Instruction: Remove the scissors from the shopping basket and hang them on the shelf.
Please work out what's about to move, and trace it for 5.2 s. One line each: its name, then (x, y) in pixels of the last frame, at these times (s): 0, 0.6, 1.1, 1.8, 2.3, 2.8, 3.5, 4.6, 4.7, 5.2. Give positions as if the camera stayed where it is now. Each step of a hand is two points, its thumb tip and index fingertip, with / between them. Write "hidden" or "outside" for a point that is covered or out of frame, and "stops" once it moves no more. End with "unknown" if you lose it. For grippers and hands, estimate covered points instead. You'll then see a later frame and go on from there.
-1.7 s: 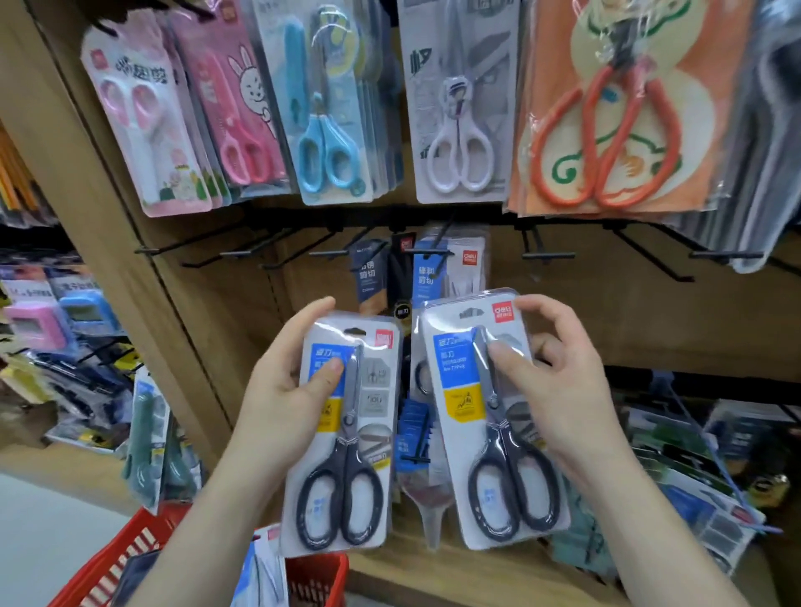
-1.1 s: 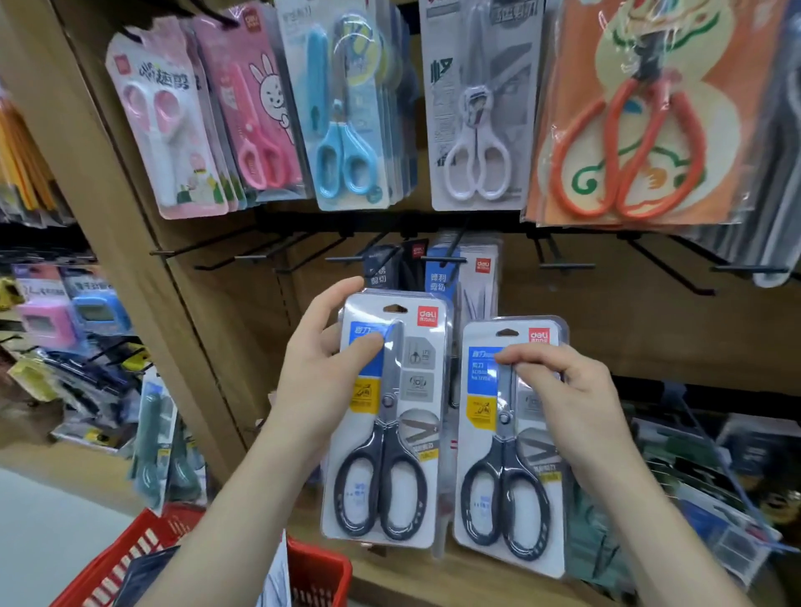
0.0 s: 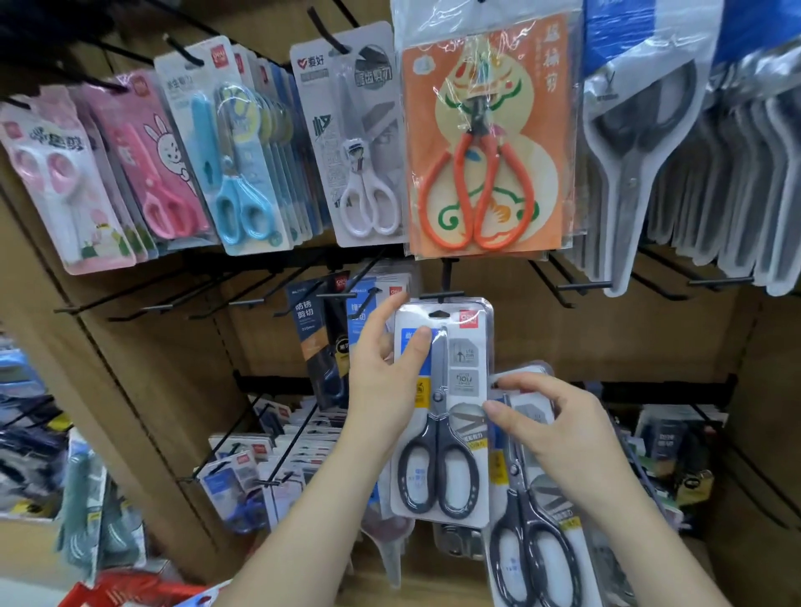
black scissors in white blister pack with yellow label: (441, 411) (448, 408) (456, 378) (444, 278) (444, 278) (444, 278) (444, 278) (444, 278) (444, 278) hidden
black scissors in white blister pack with yellow label: (536, 501) (549, 518) (534, 469) (526, 454) (470, 408) (462, 402) (484, 410) (464, 411) (463, 405) (457, 368)
left hand: (434, 324)/(414, 287) (432, 332)/(418, 295) (445, 429)/(440, 339) (434, 386)/(448, 361) (439, 428)/(428, 385) (432, 407)/(429, 375) (437, 317)/(432, 304) (441, 318)/(439, 310) (440, 364)/(420, 324) (435, 362)/(413, 321)
right hand: (483, 405)/(491, 386) (480, 405)/(489, 428) (508, 382)/(493, 373) (542, 390)/(542, 369) (508, 392)/(497, 360) (497, 373)/(484, 362) (520, 375)/(509, 362) (496, 381)/(488, 368) (492, 378)/(487, 365) (485, 378)/(481, 373)

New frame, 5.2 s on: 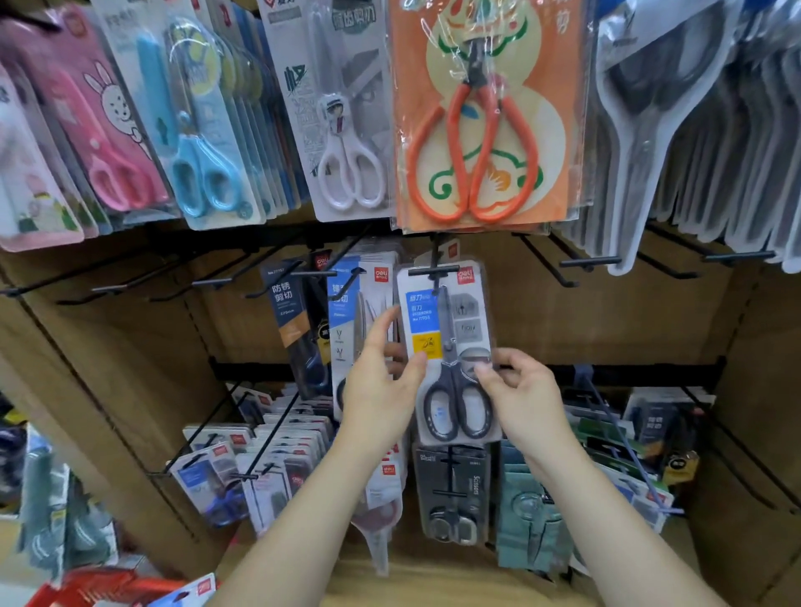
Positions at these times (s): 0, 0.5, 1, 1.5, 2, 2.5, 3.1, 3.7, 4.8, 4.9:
black scissors in white blister pack with yellow label: (448, 353) (445, 319) (432, 298) stops
scissors on blue and white card: hidden hidden hidden outside outside outside (164, 532) outside (81, 437) (131, 408)
scissors on blue and white card: hidden hidden hidden hidden outside outside outside outside (234, 582) (281, 556)
left hand: (424, 347)/(400, 304) (370, 391)/(377, 344) (243, 516)/(269, 489) outside outside outside outside outside (127, 530)/(95, 478) (182, 491)/(182, 476)
right hand: (477, 363)/(473, 359) (475, 336)/(486, 326) (357, 425)/(345, 417) outside outside outside/(210, 589) outside/(174, 599) outside/(181, 573) (213, 530)/outside (233, 527)/(267, 570)

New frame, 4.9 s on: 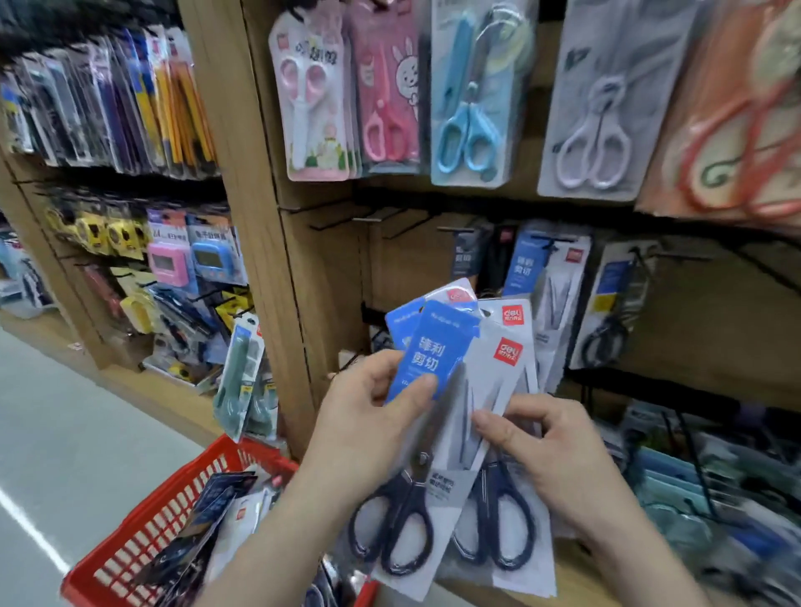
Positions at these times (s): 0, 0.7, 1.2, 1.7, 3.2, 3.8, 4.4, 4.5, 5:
scissors on blue and white card: (425, 307) (640, 324) (631, 311) (637, 333) (598, 379) (544, 359) (544, 320) (562, 251) (562, 251)
scissors on blue and white card: (507, 451) (643, 436) (627, 424) (632, 428) (413, 428) (425, 434) (459, 432) (459, 427) (521, 384)
scissors on blue and white card: (432, 444) (545, 363) (530, 353) (543, 323) (555, 249) (555, 249) hidden hidden hidden
left hand: (432, 381)/(441, 368) (519, 309)/(522, 275) (517, 294)/(514, 275) (530, 347)/(496, 300) (404, 402)/(410, 387) (416, 411)/(418, 394) (464, 414)/(460, 390) (452, 402)/(460, 384) (508, 346)/(517, 341)
right hand: (471, 417)/(490, 458) (636, 433)/(641, 420) (620, 409)/(623, 403) (630, 413)/(631, 403) (593, 386)/(591, 348) (554, 362)/(548, 342) (551, 327)/(550, 335) (566, 335)/(568, 355) (568, 291)/(549, 296)

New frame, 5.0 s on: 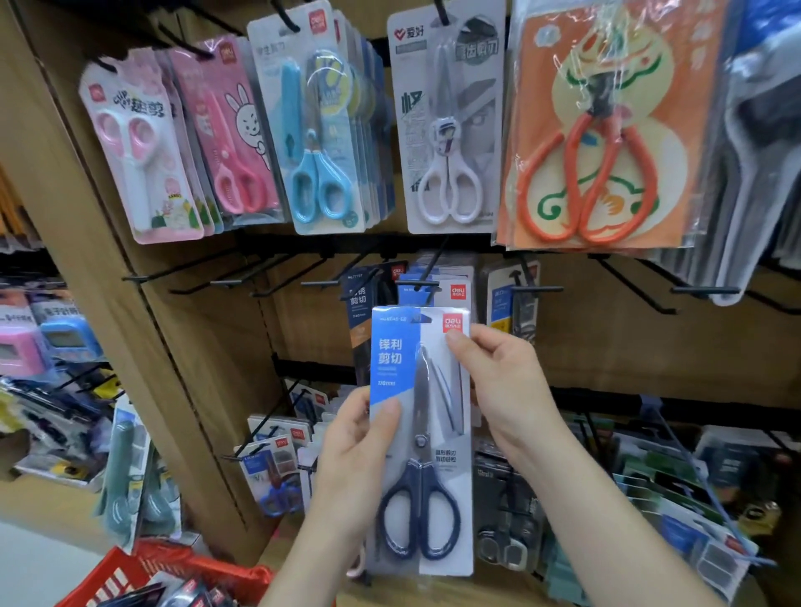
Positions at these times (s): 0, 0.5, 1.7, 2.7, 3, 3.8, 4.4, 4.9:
scissors on blue and white card: (421, 438) (422, 418) (428, 361) stops
scissors on blue and white card: hidden hidden hidden hidden hidden hidden outside (237, 591)
left hand: (396, 402)/(407, 394) (395, 417)/(384, 378) (432, 406)/(404, 342) (328, 482)/(312, 418) outside/(147, 602) outside outside outside
right hand: (449, 332)/(433, 339) (455, 315)/(442, 335) (426, 386)/(465, 342) (393, 452)/(391, 408) (269, 570)/(254, 545) outside outside/(193, 569) (239, 554)/(262, 462)

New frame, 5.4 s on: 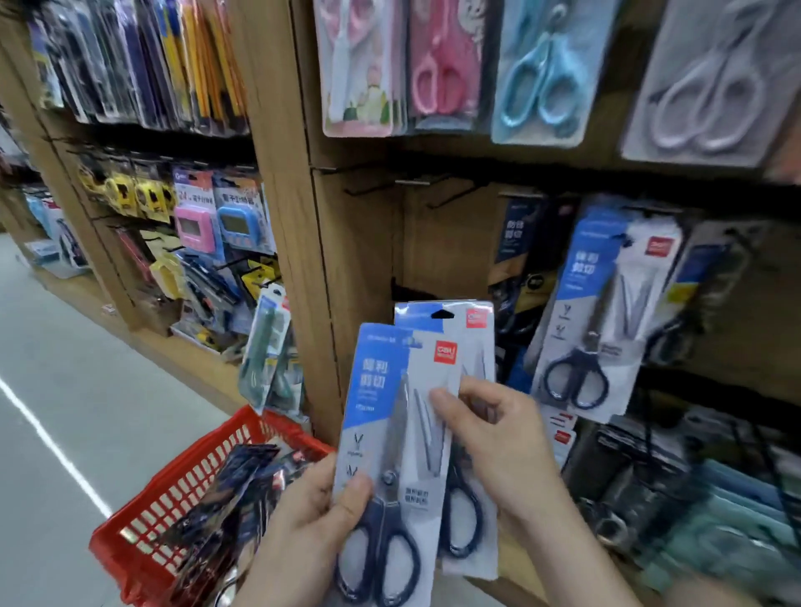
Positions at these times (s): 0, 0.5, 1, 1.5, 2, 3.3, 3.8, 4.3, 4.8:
scissors on blue and white card: (392, 469) (579, 472) (631, 369) (612, 365) (601, 324) (642, 228) hidden hidden hidden
scissors on blue and white card: (461, 432) (653, 451) (717, 401) (695, 406) (727, 416) (607, 363) (592, 324) (589, 318) (596, 316)
left hand: (382, 473)/(386, 449) (570, 334)/(567, 335) (617, 228)/(617, 247) (598, 232)/(608, 250) (597, 232)/(590, 241) (595, 259)/(609, 264) (583, 351)/(561, 276) (572, 367)/(571, 277) (572, 370)/(540, 287)
right hand: (430, 392)/(422, 407) (607, 417)/(583, 412) (665, 324)/(660, 366) (655, 330)/(637, 351) (716, 386)/(737, 379) (635, 386)/(618, 388) (636, 360)/(672, 324) (594, 332)/(640, 283) (605, 366)/(661, 298)

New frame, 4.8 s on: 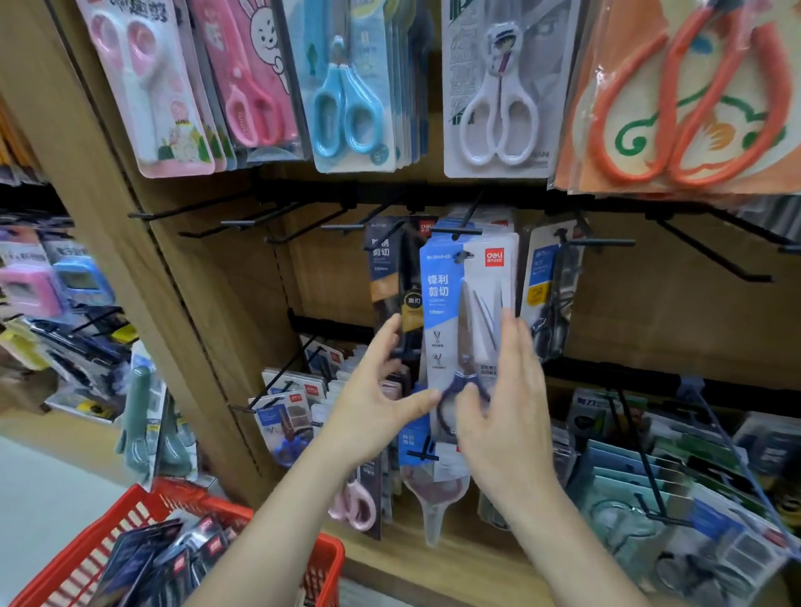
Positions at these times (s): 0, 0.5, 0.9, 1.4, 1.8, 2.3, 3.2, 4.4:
scissors in dark pack with yellow label: hidden outside outside outside outside outside (109, 578) (342, 523)
bunch of scissors in dark packs with yellow labels: hidden outside outside outside (239, 606) (246, 596) outside (432, 515)
left hand: (439, 389)/(400, 309) (224, 499)/(245, 480) outside outside outside outside (64, 566)/(82, 543) (328, 407)/(334, 406)
right hand: (466, 380)/(503, 305) (341, 474)/(326, 424) outside/(239, 587) outside/(239, 587) (249, 600)/(213, 590) (243, 576)/(260, 561) (245, 575)/(256, 574) (395, 482)/(388, 423)

